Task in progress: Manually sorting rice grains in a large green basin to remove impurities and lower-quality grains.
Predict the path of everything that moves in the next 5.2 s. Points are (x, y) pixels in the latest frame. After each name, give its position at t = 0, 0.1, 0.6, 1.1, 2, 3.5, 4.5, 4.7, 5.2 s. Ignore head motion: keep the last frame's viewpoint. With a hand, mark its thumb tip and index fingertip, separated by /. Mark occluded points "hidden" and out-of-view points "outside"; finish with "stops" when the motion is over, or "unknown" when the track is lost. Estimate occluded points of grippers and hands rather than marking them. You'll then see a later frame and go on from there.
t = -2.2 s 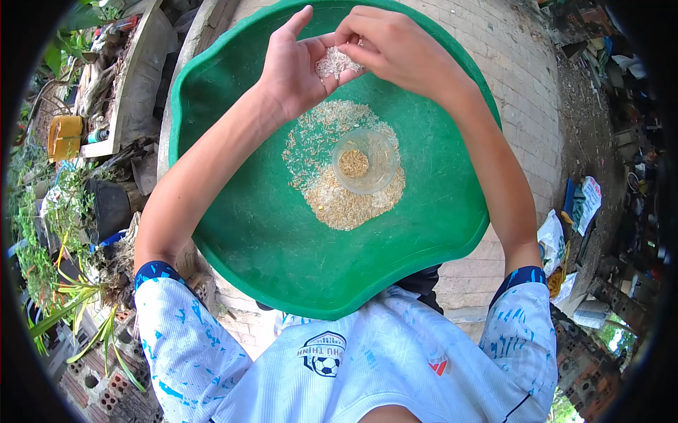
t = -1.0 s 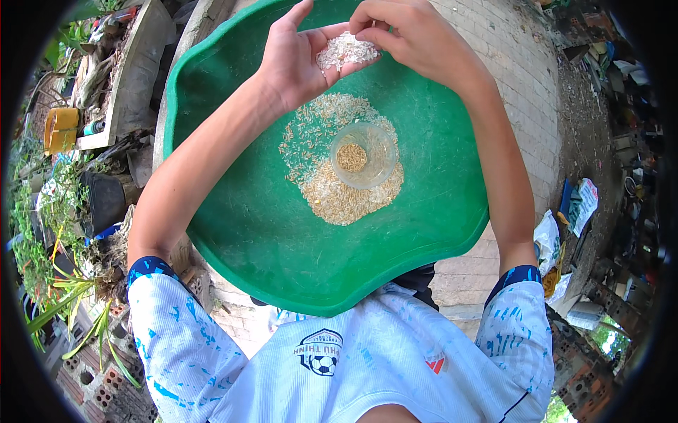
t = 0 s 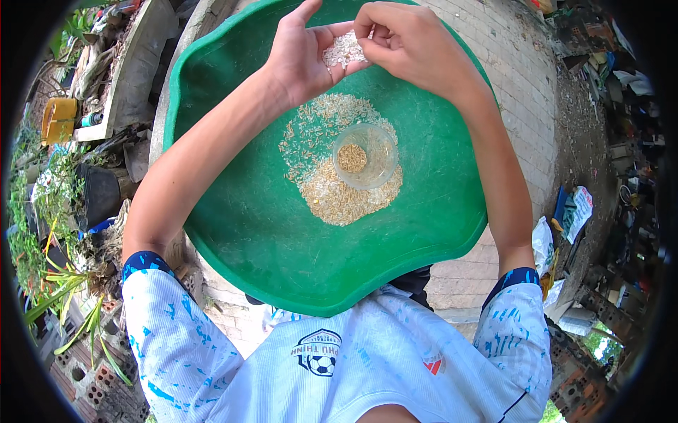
clear plastic cup: (364, 157) (364, 157) (364, 157) (364, 157) (364, 157) (366, 156) (382, 85) (386, 89) (407, 110)
handful of rice grains: (343, 50) (339, 52) (332, 53) (354, 43) (362, 43) hidden hidden hidden hidden
left hand: outside/(368, 28) (322, 1)/(368, 29) outside/(367, 28) outside/(388, 17) (354, 25)/(379, 25) (356, 71)/(347, 69) (372, 198)/(391, 164) (378, 197)/(398, 171) (369, 151)/(345, 151)
right hand: (369, 40)/(370, 36) (363, 46)/(363, 42) (354, 51)/(350, 48) (374, 65)/(367, 61) (383, 14)/(383, 18) (369, 129)/(375, 115) (408, 61)/(397, 58) (410, 61)/(397, 58) (420, 81)/(408, 83)

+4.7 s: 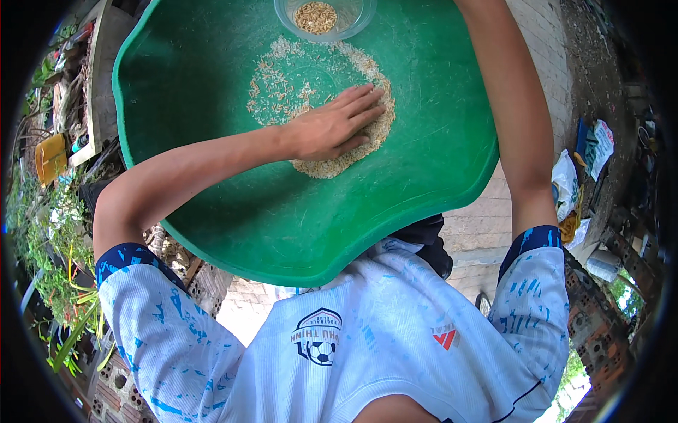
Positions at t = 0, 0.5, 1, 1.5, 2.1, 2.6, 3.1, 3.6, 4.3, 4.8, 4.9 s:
clear plastic cup: (324, 13) (361, 30) (339, 87) stops
handful of rice grains: hidden hidden (264, 20) outside outside outside outside (296, 2) outside stops
left hand: (366, 139)/(385, 106) (347, 90)/(322, 95) outside/(268, 6) outside outside outside outside outside outside outside outside
right hand: outside outside/(360, 1) (354, 61)/(333, 35) outside outside outside outside outside outside (335, 19)/(332, 19) outside

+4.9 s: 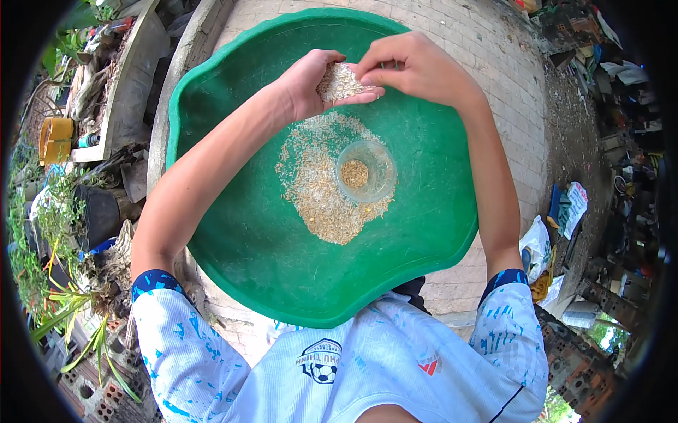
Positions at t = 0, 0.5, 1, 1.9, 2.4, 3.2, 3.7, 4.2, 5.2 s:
handful of rice grains: (341, 82) (342, 79) (339, 77) (342, 77) (339, 73) (349, 86) (344, 85) (330, 66) (333, 87)
left hand: (345, 57)/(368, 71) (344, 52)/(369, 63) (342, 51)/(366, 64) (334, 42)/(373, 67) (332, 43)/(366, 61) (348, 55)/(379, 68) (346, 53)/(376, 67) (328, 42)/(357, 54) (334, 42)/(324, 48)
right hand: (368, 85)/(363, 76) (368, 64)/(364, 63) (368, 74)/(359, 78) (364, 49)/(362, 47) (372, 69)/(364, 61) (370, 75)/(365, 72) (365, 82)/(361, 74) (363, 23)/(353, 35) (339, 57)/(315, 77)

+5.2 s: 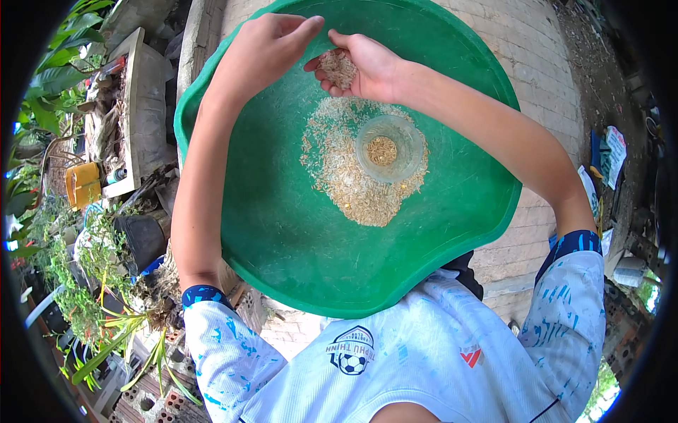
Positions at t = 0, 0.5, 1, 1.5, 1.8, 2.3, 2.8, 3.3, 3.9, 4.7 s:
handful of rice grains: (337, 68) (344, 72) (360, 67) (342, 57) (341, 54) (341, 53) (347, 54) (354, 54) (346, 54) (345, 55)
left hand: (319, 23)/(314, 31) (340, 49)/(329, 48) (351, 74)/(357, 58) (313, 13)/(333, 18) (304, 8)/(329, 11) (389, 142)/(399, 135) (359, 69)/(362, 56) (351, 53)/(353, 46) (333, 35)/(343, 37) (340, 49)/(340, 37)
right hand: (334, 36)/(314, 63) (348, 22)/(309, 43) (360, 18)/(317, 46) (354, 13)/(309, 35) (353, 13)/(312, 34) (350, 13)/(303, 43) (355, 13)/(319, 43) (351, 11)/(316, 36) (347, 7)/(304, 32) (352, 7)/(310, 37)

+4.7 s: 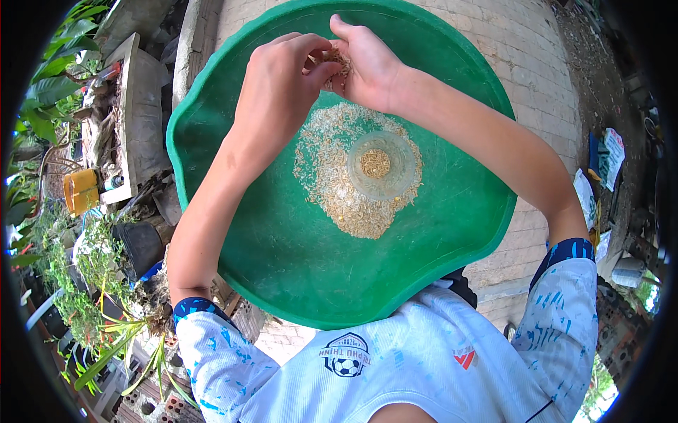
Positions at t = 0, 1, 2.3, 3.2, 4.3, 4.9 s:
handful of rice grains: (334, 68) (324, 59) (320, 63) (328, 63) stops
left hand: (327, 64)/(327, 52) (283, 27)/(311, 26) (380, 166)/(394, 157) (339, 60)/(337, 47) (285, 28)/(306, 19) (289, 25)/(322, 29)
right hand: (340, 17)/(297, 51) (338, 16)/(295, 41) (323, 21)/(283, 56) (339, 20)/(300, 46) (332, 17)/(294, 40) (331, 17)/(294, 38)

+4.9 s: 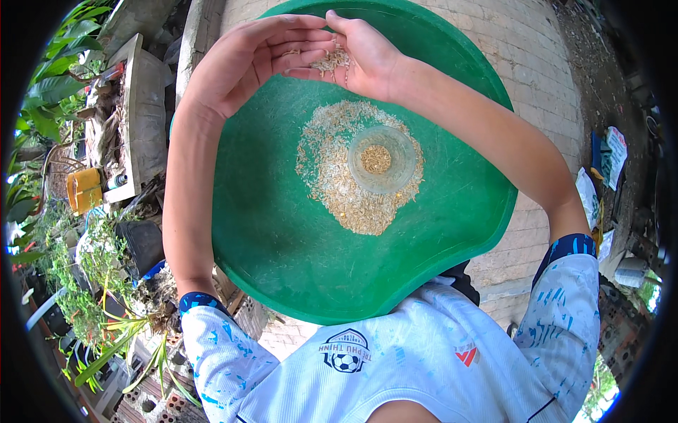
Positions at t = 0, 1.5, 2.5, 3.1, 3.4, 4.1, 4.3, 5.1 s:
left hand: (293, 21)/(325, 25) (314, 47)/(318, 42) (312, 46)/(325, 38) (292, 17)/(308, 12) (294, 17)/(314, 16) (302, 35)/(315, 23) (305, 51)/(313, 42) (299, 26)/(314, 28)

